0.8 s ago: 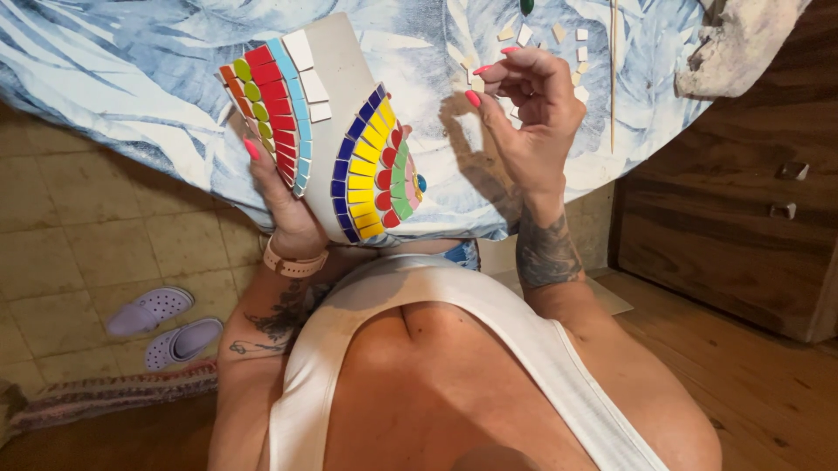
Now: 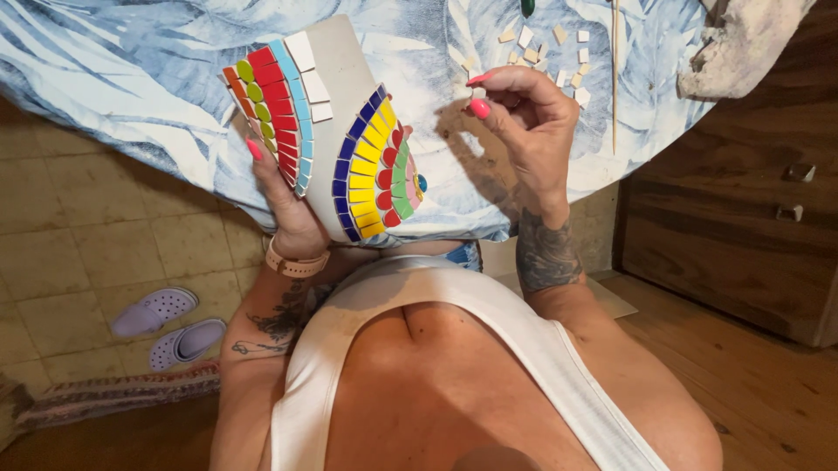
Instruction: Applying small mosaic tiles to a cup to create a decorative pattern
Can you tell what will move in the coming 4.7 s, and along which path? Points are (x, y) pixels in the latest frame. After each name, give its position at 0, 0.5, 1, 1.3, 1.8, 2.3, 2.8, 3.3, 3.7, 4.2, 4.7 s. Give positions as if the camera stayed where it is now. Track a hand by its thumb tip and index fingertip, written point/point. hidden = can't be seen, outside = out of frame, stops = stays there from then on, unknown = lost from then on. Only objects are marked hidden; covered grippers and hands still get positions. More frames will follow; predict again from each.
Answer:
small white square tile: (478, 93) (472, 94) (363, 163) (324, 141) (310, 138) (308, 140) (308, 137) stops
left hand: (252, 158)/(307, 85) (251, 161)/(317, 82) (259, 146)/(321, 96) (273, 151)/(325, 105) (278, 150)/(322, 105) (278, 150)/(327, 109) (275, 151)/(324, 108) (272, 149)/(324, 105) (274, 151)/(323, 106) (273, 149)/(325, 108) (279, 151)/(331, 110)
right hand: (472, 103)/(484, 84) (471, 106)/(479, 89) (374, 161)/(375, 147) (335, 151)/(337, 128) (319, 148)/(319, 124) (307, 145)/(317, 134) (307, 143)/(322, 128) (309, 149)/(307, 129) (309, 147)/(332, 132) (307, 146)/(325, 133) (309, 145)/(324, 137)

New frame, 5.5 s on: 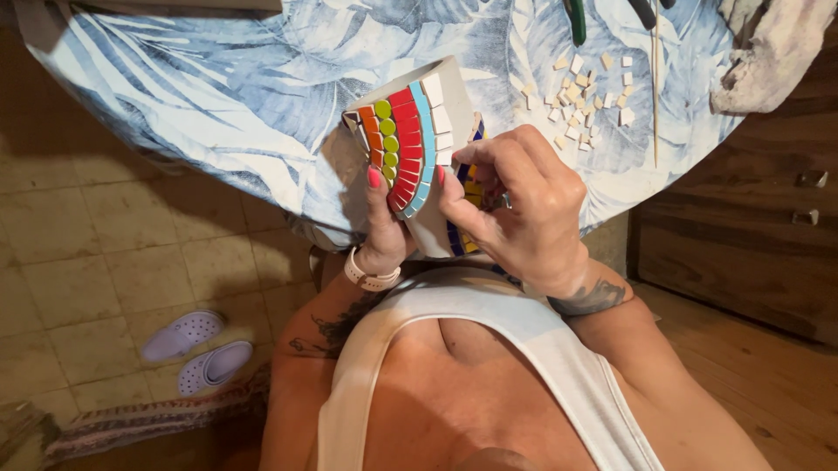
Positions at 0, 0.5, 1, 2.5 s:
mosaic-covered cup: (415, 157) (413, 157) (413, 158) (433, 154)
small white square tile: (444, 157) (442, 157) (442, 157) (422, 146)
left hand: (374, 173)/(404, 133) (369, 173)/(402, 132) (368, 173)/(409, 134) (385, 183)/(440, 99)
right hand: (444, 167)/(463, 162) (444, 165)/(461, 160) (443, 165)/(462, 160) (560, 161)/(560, 172)

